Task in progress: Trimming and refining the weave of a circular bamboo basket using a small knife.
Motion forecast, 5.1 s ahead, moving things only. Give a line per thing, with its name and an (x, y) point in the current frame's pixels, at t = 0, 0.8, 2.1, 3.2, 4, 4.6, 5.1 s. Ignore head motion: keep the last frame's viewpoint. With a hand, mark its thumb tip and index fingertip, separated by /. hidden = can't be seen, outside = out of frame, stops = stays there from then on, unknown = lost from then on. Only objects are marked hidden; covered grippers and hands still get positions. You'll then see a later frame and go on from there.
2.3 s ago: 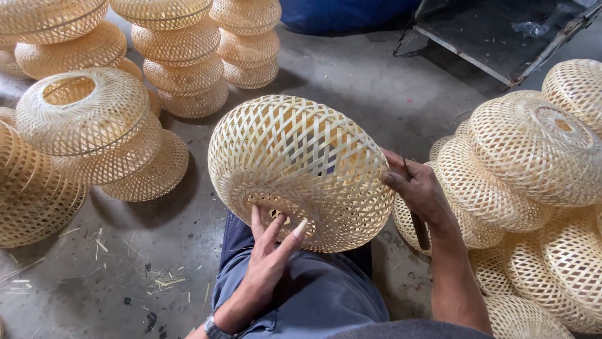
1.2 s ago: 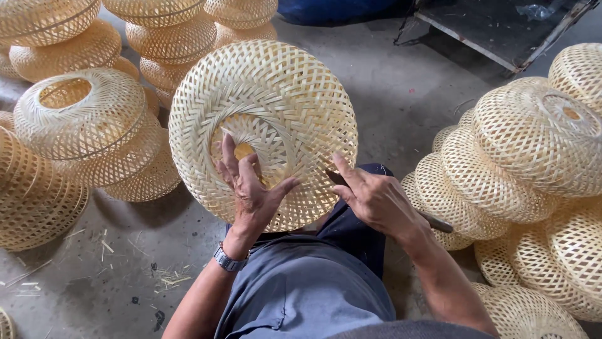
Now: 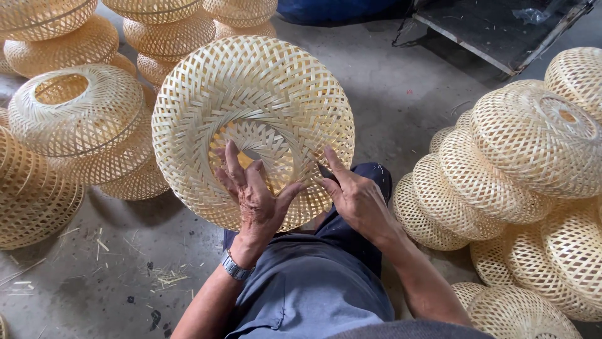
round woven bamboo basket: (252, 133) (250, 146) (278, 144) (283, 150) (280, 148) (278, 144) (274, 142)
small knife with long dark handle: (340, 183) hidden (366, 224) (369, 176) (398, 196) (387, 216) hidden
left hand: (302, 187)/(262, 164) (305, 190)/(265, 171) (256, 160)/(251, 153) (263, 169)/(256, 162) (270, 169)/(257, 162) (275, 169)/(256, 164) (249, 160)/(249, 168)
right hand: (322, 185)/(330, 144) (319, 183)/(319, 155) (346, 182)/(338, 177) (343, 169)/(336, 138) (322, 185)/(318, 143) (318, 199)/(299, 174) (371, 150)/(381, 122)

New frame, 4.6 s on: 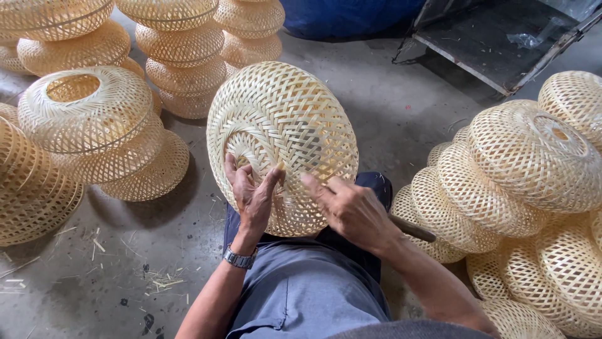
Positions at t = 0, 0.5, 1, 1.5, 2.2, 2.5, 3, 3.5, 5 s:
round woven bamboo basket: (282, 148) (279, 146) (283, 150) (283, 151) (289, 158) (287, 150) (284, 150) (285, 155) (276, 154)
small knife with long dark handle: (388, 219) hidden hidden hidden hidden hidden hidden hidden (384, 186)
left hand: (279, 171)/(260, 166) (254, 162)/(253, 170) (256, 165)/(254, 169) (259, 168)/(257, 171) (263, 165)/(262, 169) (266, 169)/(260, 163) (270, 177)/(258, 167) (271, 182)/(260, 168) (298, 219)/(273, 189)
right hand: (320, 202)/(303, 176) (374, 155)/(383, 129) (338, 180)/(340, 160) (319, 187)/(320, 166) (324, 213)/(322, 193) (338, 189)/(342, 165) (332, 186)/(340, 164) (327, 195)/(332, 175) (360, 170)/(374, 144)

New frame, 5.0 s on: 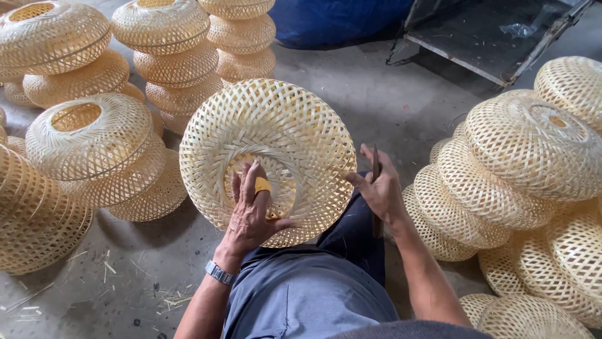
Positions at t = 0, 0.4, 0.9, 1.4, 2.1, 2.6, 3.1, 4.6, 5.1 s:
round woven bamboo basket: (268, 162) (270, 163) (267, 163) (266, 165) (272, 170) (273, 161) (269, 162) (256, 168) (275, 172)
small knife with long dark handle: (376, 188) (348, 182) (337, 178) (356, 205) (383, 243) (401, 212) (404, 212) hidden (392, 212)
left hand: (294, 225)/(268, 197) (299, 226)/(273, 199) (301, 227)/(276, 204) (300, 227)/(276, 204) (303, 215)/(267, 201) (295, 225)/(258, 196) (298, 226)/(260, 199) (297, 227)/(269, 208) (298, 241)/(271, 211)
right hand: (350, 173)/(365, 147) (337, 178)/(343, 151) (325, 181)/(334, 147) (343, 170)/(346, 149) (361, 179)/(355, 166) (378, 161)/(373, 135) (372, 146)/(369, 127) (315, 167)/(308, 145) (367, 156)/(356, 164)

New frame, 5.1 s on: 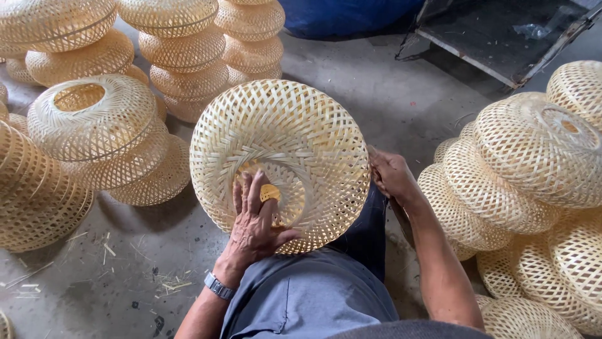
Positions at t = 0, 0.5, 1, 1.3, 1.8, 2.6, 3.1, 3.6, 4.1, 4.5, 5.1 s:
round woven bamboo basket: (279, 166) (280, 161) (278, 153) (279, 158) (271, 156) (287, 172) (291, 169) (421, 158) (596, 327) outside outside
small knife with long dark handle: (397, 209) (406, 201) (418, 189) (412, 191) (402, 202) (313, 207) (346, 210) (458, 180) outside outside (592, 332)
left hand: (301, 236)/(274, 205) (304, 218)/(272, 188) (295, 225)/(270, 190) (294, 228)/(269, 193) (291, 228)/(274, 194) (304, 231)/(299, 196) (288, 236)/(291, 220) (271, 223)/(260, 201) (282, 219)/(278, 199) (265, 223)/(262, 206) (359, 238)/(368, 201)
right hand: (373, 151)/(361, 159) (370, 169)/(375, 140) (347, 187)/(338, 144) (342, 190)/(323, 166) (396, 150)/(392, 128) (310, 202)/(300, 175) (294, 217)/(298, 175) (399, 196)/(435, 149) (575, 294)/outside (581, 323)/outside (569, 309)/(596, 325)

